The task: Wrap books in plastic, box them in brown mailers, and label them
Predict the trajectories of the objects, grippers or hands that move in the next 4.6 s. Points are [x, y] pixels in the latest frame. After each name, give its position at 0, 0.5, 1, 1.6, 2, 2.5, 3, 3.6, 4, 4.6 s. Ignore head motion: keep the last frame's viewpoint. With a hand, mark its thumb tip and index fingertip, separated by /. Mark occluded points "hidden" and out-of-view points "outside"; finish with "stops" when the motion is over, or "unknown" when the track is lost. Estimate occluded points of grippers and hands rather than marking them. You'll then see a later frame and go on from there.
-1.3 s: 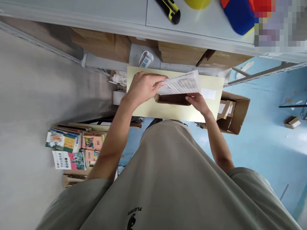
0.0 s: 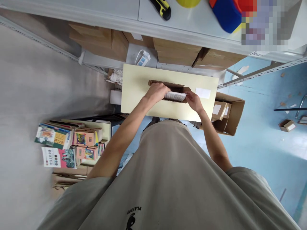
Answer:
plastic-wrapped white book: [175, 96] [172, 98] [173, 94] [171, 93] [166, 89] stops
left hand: [163, 93]/[166, 97] [164, 96]/[167, 98] [165, 92]/[169, 93] [163, 91]/[167, 92] [160, 94]/[164, 94] [150, 92]/[152, 86] [153, 93]/[153, 87] [161, 99]/[152, 80] [155, 93]/[155, 90] [155, 89]/[156, 89]
right hand: [183, 96]/[182, 93] [182, 99]/[180, 96] [180, 97]/[179, 93] [179, 92]/[177, 93] [177, 91]/[177, 91] [182, 90]/[178, 91] [186, 88]/[187, 86] [177, 94]/[177, 91] [177, 93]/[178, 89] [182, 94]/[181, 93]

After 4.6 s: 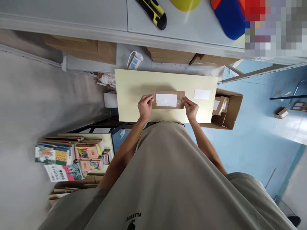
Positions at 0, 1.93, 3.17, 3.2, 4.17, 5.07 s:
brown cardboard mailer box: [168, 100] [170, 104] [155, 101] [155, 101] [160, 99] hidden
blue and orange tape dispenser: [234, 14] [198, 76] [160, 113] [160, 113] [159, 102] [161, 103]
left hand: [153, 97]/[154, 97] [178, 100]/[175, 96] [147, 106]/[148, 108] [147, 106]/[149, 108] [152, 96]/[150, 102] unknown
right hand: [182, 100]/[181, 99] [187, 88]/[185, 84] [155, 122]/[165, 114] [155, 121]/[165, 114] [147, 108]/[163, 108] [148, 107]/[162, 100]

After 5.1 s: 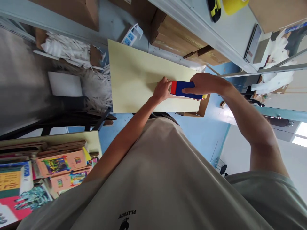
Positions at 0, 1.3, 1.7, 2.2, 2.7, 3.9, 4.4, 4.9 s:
brown cardboard mailer box: hidden [177, 91] [176, 90] [177, 90] [176, 90] [190, 91] [179, 90] [182, 87]
blue and orange tape dispenser: [187, 89] [192, 92] [215, 90] [204, 92] hidden [253, 31] [245, 42] [245, 42]
right hand: [180, 92]/[187, 87] [186, 94]/[185, 92] [208, 93]/[210, 94] [197, 95]/[198, 94] unknown

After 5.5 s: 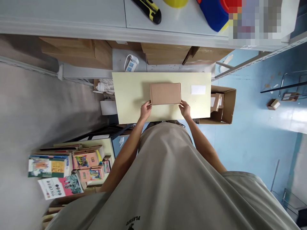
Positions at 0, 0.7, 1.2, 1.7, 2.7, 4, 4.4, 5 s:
white adhesive label: [198, 90] [198, 90] [195, 90] [195, 91] [193, 88] hidden hidden [214, 84]
left hand: [152, 106]/[153, 101] [179, 97]/[179, 94] [190, 98]/[189, 93] [189, 97]/[186, 94] [187, 84]/[186, 88] [205, 93]/[202, 85] [201, 95]/[201, 86] [210, 81]/[206, 89]
right hand: [179, 104]/[178, 101] [200, 98]/[201, 97] [200, 92]/[201, 94] [200, 92]/[200, 95] [199, 89]/[194, 90] unknown

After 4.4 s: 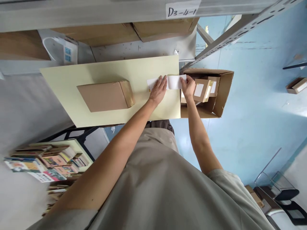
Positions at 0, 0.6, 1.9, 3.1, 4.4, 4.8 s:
white adhesive label: hidden [159, 89] [45, 121] [26, 145] [11, 137] [39, 132]
left hand: [169, 92]/[170, 78] [150, 87]/[158, 92] [37, 155]/[52, 145] outside/[18, 130] [23, 141]/[21, 131] [46, 131]/[36, 127]

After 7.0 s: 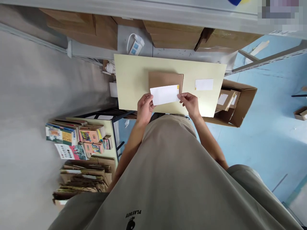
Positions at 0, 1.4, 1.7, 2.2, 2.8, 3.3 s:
white adhesive label: [165, 95] [165, 86] stops
left hand: [152, 94]/[151, 97] [156, 83]/[155, 84] [155, 83]/[155, 85] [155, 83]/[154, 85] [155, 83]/[155, 85] [156, 88]/[154, 86]
right hand: [176, 94]/[178, 98] [175, 88]/[174, 90] [176, 88]/[175, 90] [172, 82]/[171, 83] [159, 80]/[160, 80] [157, 77]/[161, 80]

